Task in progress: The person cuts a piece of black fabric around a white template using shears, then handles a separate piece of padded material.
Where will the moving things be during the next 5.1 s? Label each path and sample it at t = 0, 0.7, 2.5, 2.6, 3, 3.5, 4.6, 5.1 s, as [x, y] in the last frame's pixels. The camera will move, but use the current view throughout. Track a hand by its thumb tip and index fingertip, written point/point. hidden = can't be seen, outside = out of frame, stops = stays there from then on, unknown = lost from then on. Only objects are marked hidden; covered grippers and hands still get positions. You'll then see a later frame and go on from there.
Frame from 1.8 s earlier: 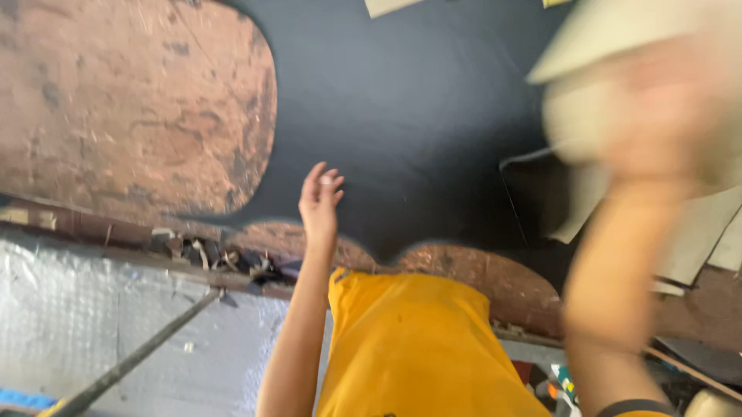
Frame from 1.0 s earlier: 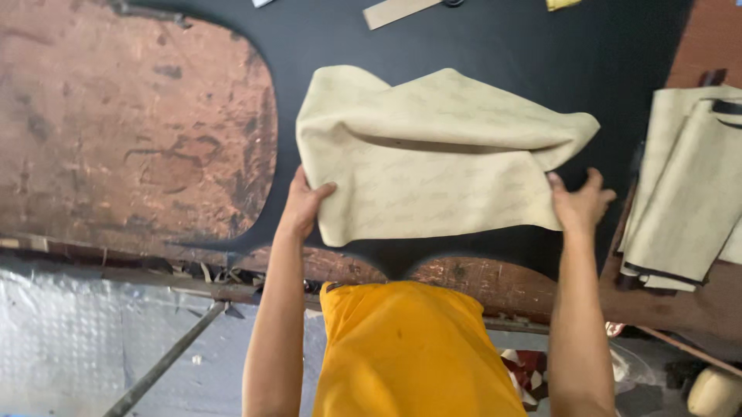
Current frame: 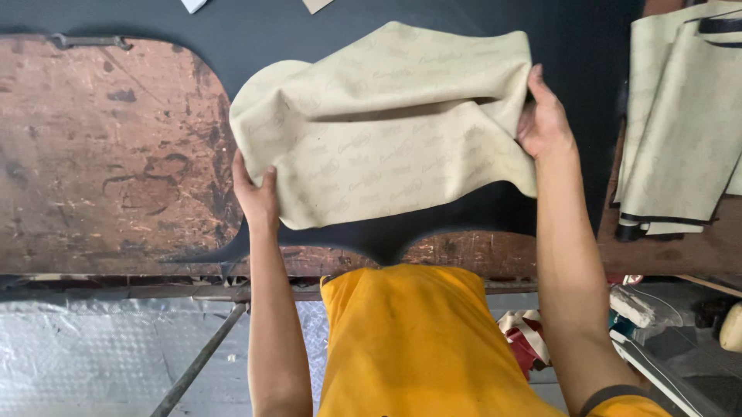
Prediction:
cream fabric template with rounded end: [388, 127] [436, 108] [397, 116] [406, 113] [419, 144] [426, 149] [448, 106] [433, 128]
left hand: [273, 171]/[242, 148] [284, 119]/[244, 92] [349, 115]/[323, 89] [356, 125]/[331, 101] [371, 169]/[348, 146] [399, 188]/[374, 156] [320, 193]/[291, 186] [342, 182]/[307, 173]
right hand: [527, 80]/[510, 79] [579, 50]/[610, 6] unknown

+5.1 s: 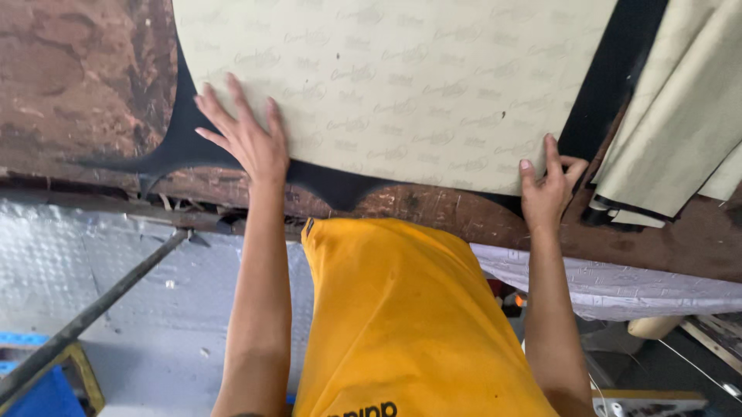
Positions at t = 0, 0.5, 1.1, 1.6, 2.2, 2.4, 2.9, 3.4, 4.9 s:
cream fabric template with rounded end: [394, 58] [402, 45] [396, 37] [391, 45] [375, 36] [349, 32] outside outside outside
stack of folded cream and black fabric: [678, 116] [678, 116] [678, 116] [673, 136] [576, 137] stops
left hand: [265, 95]/[219, 71] [335, 107]/[310, 70] [334, 110]/[311, 68] [324, 117]/[307, 75] [245, 100]/[212, 68] [161, 96]/[131, 75] [129, 69]/[95, 44] [84, 30]/outside [84, 1]/outside
right hand: [526, 164]/[553, 137] [533, 159]/[561, 137] [542, 160]/[577, 139] [605, 146]/[636, 111] [451, 125]/[480, 85] [437, 110]/[461, 70] [257, 95]/[259, 44] [252, 78]/[263, 23] [291, 98]/[314, 57]

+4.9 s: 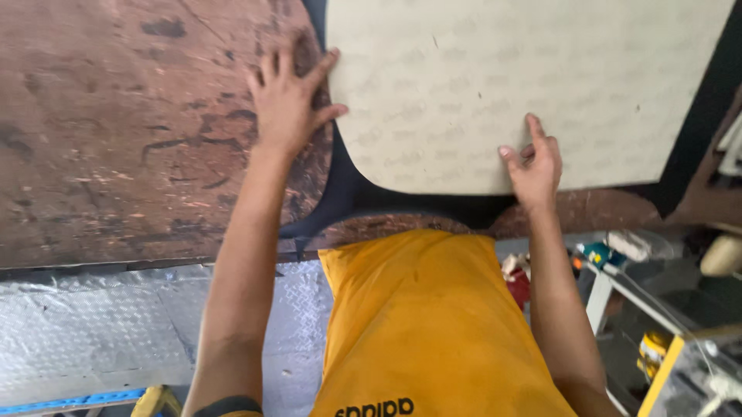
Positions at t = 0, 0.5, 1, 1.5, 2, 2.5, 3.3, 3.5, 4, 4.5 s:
cream fabric template with rounded end: [516, 70] [503, 84] [496, 76] [487, 81] [486, 76] [507, 74] stops
left hand: [347, 122]/[337, 58] [354, 115]/[337, 48] [351, 106]/[336, 39] [348, 106]/[334, 42] [348, 106]/[332, 39] [350, 102]/[336, 36] outside outside outside outside
right hand: [502, 157]/[529, 120] [579, 188]/[617, 179] [578, 190]/[622, 180] [575, 189]/[615, 180] [590, 193]/[614, 185] [509, 147]/[532, 120] [477, 128]/[491, 107] [473, 133]/[484, 112] [476, 124]/[489, 104] [466, 130]/[488, 105]

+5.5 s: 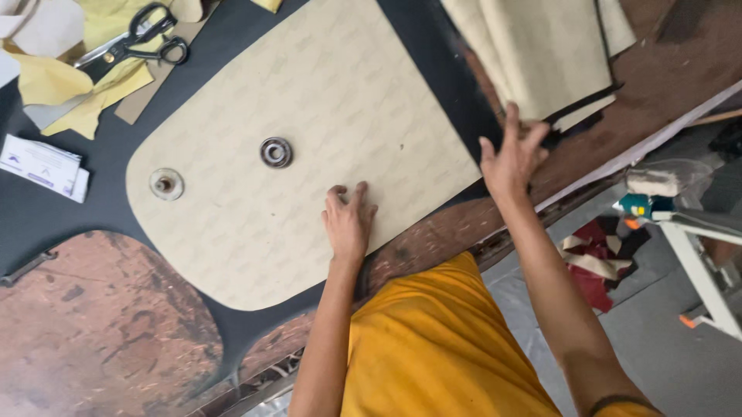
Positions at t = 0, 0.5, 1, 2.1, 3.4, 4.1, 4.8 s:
stack of folded cream and black fabric: [539, 52] [519, 26] [553, 26] [538, 12] stops
left hand: [372, 210]/[362, 186] [406, 196]/[392, 173] [403, 183]/[391, 163] [408, 148]/[396, 130] [269, 175]/[259, 166] [327, 320]/[305, 332] [241, 337]/[224, 331]
right hand: [483, 144]/[508, 110] [512, 83]/[507, 47] [552, 91]/[544, 49] outside [388, 106]/[377, 96] [352, 124]/[338, 110] [305, 292]/[281, 283]

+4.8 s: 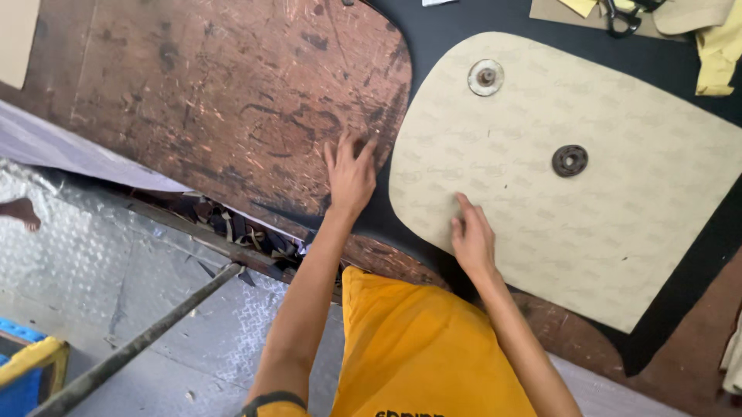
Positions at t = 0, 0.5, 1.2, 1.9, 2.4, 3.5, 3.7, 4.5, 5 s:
dark thick ball bearing: outside outside outside outside outside [425, 120] stops
small dark wrench: outside outside outside [396, 94] stops
left hand: [371, 158]/[374, 139] [394, 140]/[404, 98] outside [395, 59]/[395, 50] outside [401, 179]/[416, 132] [413, 179]/[427, 146] [564, 327]/[577, 305] [608, 391]/[626, 366]
right hand: [455, 219]/[459, 193] [402, 150]/[415, 106] [402, 139]/[414, 104] [426, 135]/[447, 109] [432, 146]/[456, 122] [485, 203]/[523, 199] [531, 228]/[562, 226] [607, 287]/[619, 281] [581, 255]/[589, 246]

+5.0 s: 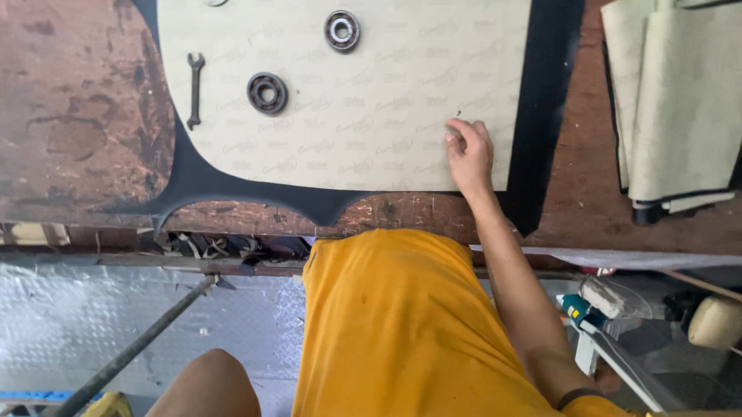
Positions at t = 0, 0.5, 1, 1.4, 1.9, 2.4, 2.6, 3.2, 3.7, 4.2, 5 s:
cream fabric template with rounded end: [348, 67] [348, 67] [348, 67] [348, 67] [348, 67] [348, 67] [348, 67] [371, 1] [392, 38] outside [408, 32]
silver metal disc with center stud: [215, 1] [215, 1] [215, 1] [215, 1] outside outside stops
steel ball bearing: [342, 31] [342, 31] outside outside hidden hidden hidden hidden outside hidden hidden
dark thick ball bearing: [267, 94] [267, 94] [295, 66] outside outside stops
small dark wrench: [195, 90] [195, 90] [195, 90] [195, 90] [195, 90] [195, 90] [168, 58] [135, 25] stops
left hand: [267, 309]/[234, 266] [156, 166]/[100, 101] [266, 49]/outside outside outside [108, 12]/outside [163, 59]/[141, 40] outside outside outside [226, 49]/[225, 49]
right hand: [448, 137]/[450, 122] [336, 34]/outside outside outside outside [338, 73]/[342, 42] [336, 70]/[342, 38] outside outside outside [584, 74]/[590, 63]

